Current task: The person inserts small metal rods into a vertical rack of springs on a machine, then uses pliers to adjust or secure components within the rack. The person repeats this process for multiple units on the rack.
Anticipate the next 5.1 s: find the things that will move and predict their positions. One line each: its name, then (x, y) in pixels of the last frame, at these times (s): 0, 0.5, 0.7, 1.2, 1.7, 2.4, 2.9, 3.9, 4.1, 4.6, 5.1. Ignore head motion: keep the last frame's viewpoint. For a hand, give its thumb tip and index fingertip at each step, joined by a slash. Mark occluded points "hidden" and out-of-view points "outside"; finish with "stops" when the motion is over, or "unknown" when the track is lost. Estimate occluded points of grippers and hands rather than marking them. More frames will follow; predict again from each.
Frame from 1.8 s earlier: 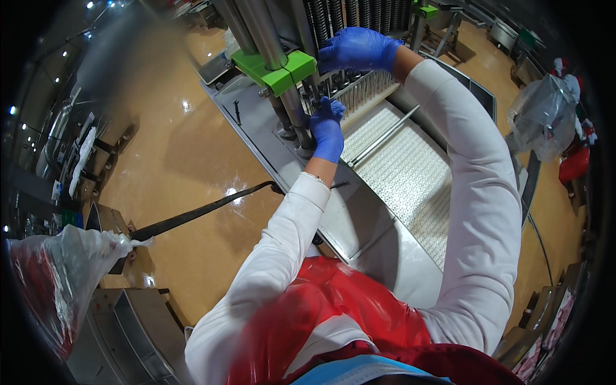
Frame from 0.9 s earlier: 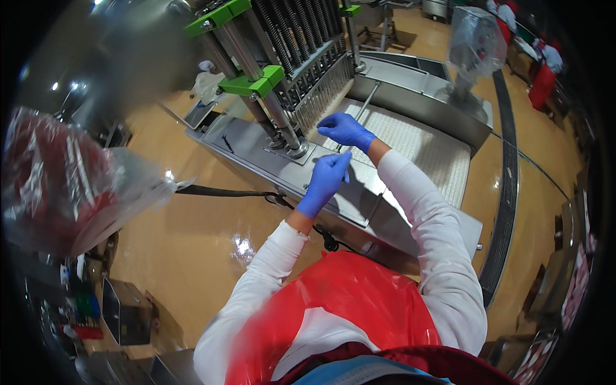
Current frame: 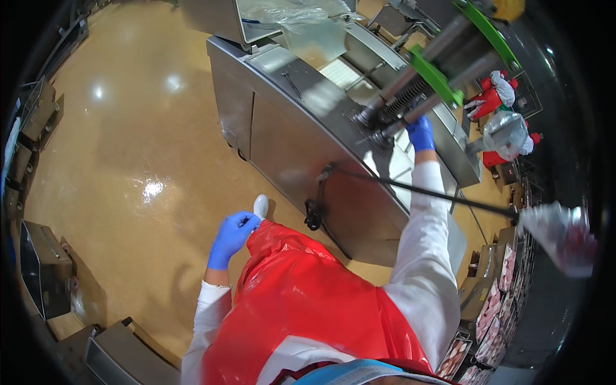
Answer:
left hand: (256, 219)/(257, 222) (314, 91)/(311, 94) (358, 56)/(359, 58) (416, 54)/(418, 55) (432, 61)/(436, 62) (440, 65)/(445, 68) (435, 58)/(438, 58) (425, 60)/(421, 63) (377, 85)/(370, 87) (329, 168)/(327, 176) (382, 211)/(375, 217)
right hand: (414, 111)/(410, 109) (420, 138)/(417, 134) (427, 180)/(424, 179) (337, 213)/(339, 216) (380, 68)/(373, 70) (431, 85)/(423, 81) (429, 83)/(424, 77) (383, 64)/(373, 62) (308, 96)/(310, 105) (356, 221)/(354, 221) (408, 222)/(403, 221)

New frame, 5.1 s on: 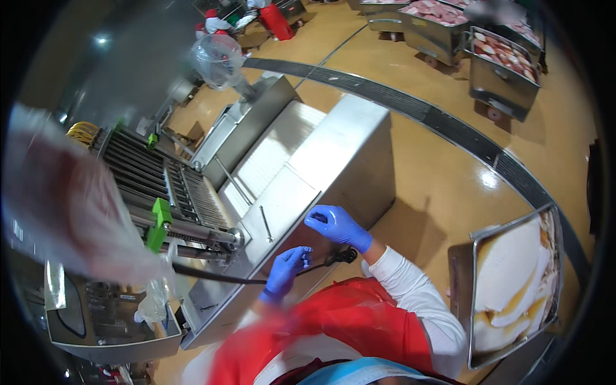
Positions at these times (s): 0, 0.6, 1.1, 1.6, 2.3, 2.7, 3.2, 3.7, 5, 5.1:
left hand: (300, 249)/(309, 251) (229, 233)/(238, 228) (215, 242)/(209, 239) (206, 227)/(204, 222) (203, 235)/(205, 229) (210, 244)/(208, 238) (199, 229)/(201, 223) (211, 252)/(209, 247) (204, 231)/(201, 229) (206, 230)/(201, 231)
right hand: (308, 222)/(311, 221) (201, 179)/(203, 179) (171, 220)/(171, 218) (177, 214)/(173, 216) (176, 214)/(172, 221) (171, 212)/(168, 212) (175, 214)/(173, 214) (177, 216)/(167, 223) (174, 219)/(174, 214) (174, 219)/(174, 214)

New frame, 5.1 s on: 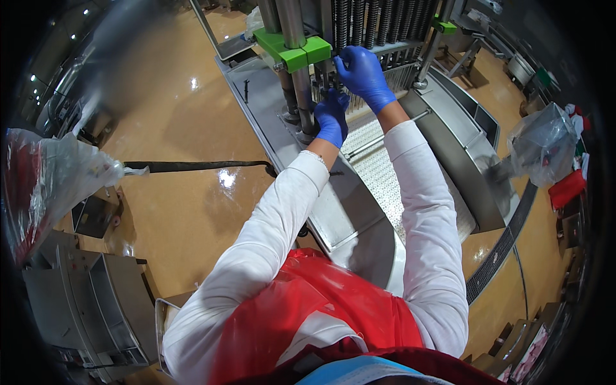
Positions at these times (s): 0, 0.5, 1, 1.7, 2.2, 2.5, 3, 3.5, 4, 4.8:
thin metal rod: (336, 173) (336, 173) (323, 170) (318, 191) (314, 218) (318, 214) (329, 203) (336, 204) (329, 207) (342, 209)
small metal nut: hidden hidden (297, 178) (291, 190) (282, 209) (288, 206) (307, 198) (317, 201) (311, 207) (326, 212)
left hand: (334, 94)/(337, 86) (335, 94)/(338, 85) (286, 199)/(294, 197) (285, 184)/(293, 180) (278, 204)/(288, 200) (284, 200)/(293, 196) (305, 190)/(312, 187) (317, 193)/(325, 185) (310, 199)/(319, 188) (326, 203)/(334, 189)
right hand: (336, 58)/(344, 58) (337, 61)/(335, 52) (336, 174)/(334, 164) (316, 212)/(316, 202) (301, 240)/(305, 230) (305, 238)/(309, 229) (325, 218)/(327, 210) (331, 216)/(334, 208) (321, 220)/(323, 215) (334, 225)/(339, 218)

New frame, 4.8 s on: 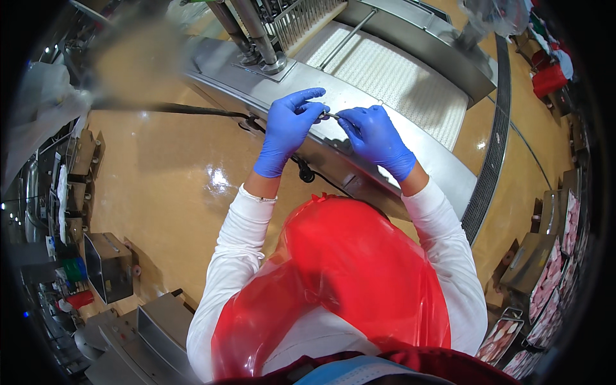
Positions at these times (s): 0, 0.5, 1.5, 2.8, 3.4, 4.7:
thin metal rod: (338, 117) (367, 135) (450, 173) (438, 140) (443, 103) (444, 83)
small metal nut: (325, 116) (352, 129) (443, 174) hidden (426, 186) (426, 186)
left hand: (321, 106)/(322, 94) (351, 119)/(354, 106) (445, 167)/(441, 160) (420, 179)/(413, 183) (450, 124)/(441, 121) (443, 82)/(434, 72)
right hand: (339, 126)/(341, 117) (368, 143)/(370, 138) (451, 181)/(452, 178) (439, 133)/(426, 141) (450, 90)/(444, 107) (452, 74)/(450, 65)

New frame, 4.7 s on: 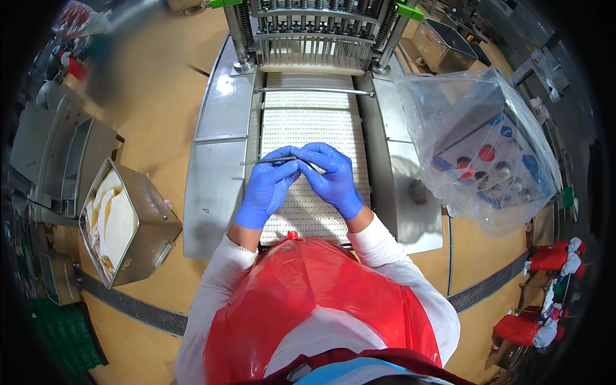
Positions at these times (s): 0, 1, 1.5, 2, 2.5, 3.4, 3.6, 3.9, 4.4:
thin metal rod: (277, 160) (326, 112) (340, 98) (352, 60) (350, 66) (352, 65) (355, 61) (361, 51) (361, 54)
left hand: (290, 164)/(293, 151) (278, 149)/(280, 143) (236, 118)/(236, 114) (313, 52)/(311, 48) (358, 47)/(357, 35) (357, 47)/(358, 38) (359, 46)/(359, 38) (361, 37)/(358, 36) (364, 35)/(361, 34)
right hand: (299, 164)/(296, 150) (316, 149)/(307, 143) (339, 116)/(340, 112) (351, 66)/(353, 66) (349, 72)/(351, 72) (350, 73)/(351, 72) (354, 66)/(355, 65) (357, 54)/(356, 54) (364, 54)/(357, 49)

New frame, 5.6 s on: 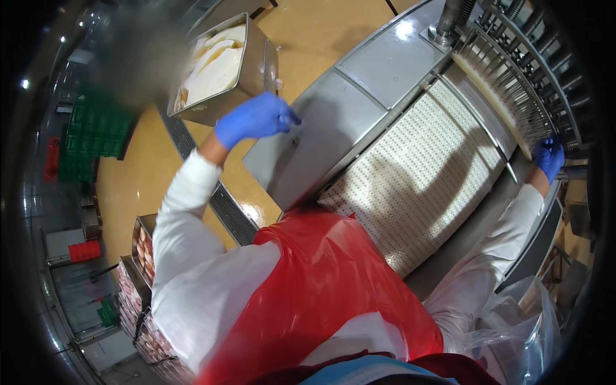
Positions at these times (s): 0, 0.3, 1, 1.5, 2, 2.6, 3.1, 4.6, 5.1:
small metal nut: (295, 142) (295, 123) hidden hidden hidden hidden hidden hidden hidden
left hand: (291, 125)/(296, 124) (312, 123)/(316, 121) (413, 72)/(409, 67) (579, 125)/(580, 121) (578, 127)/(580, 123) (574, 124)/(580, 127) unknown

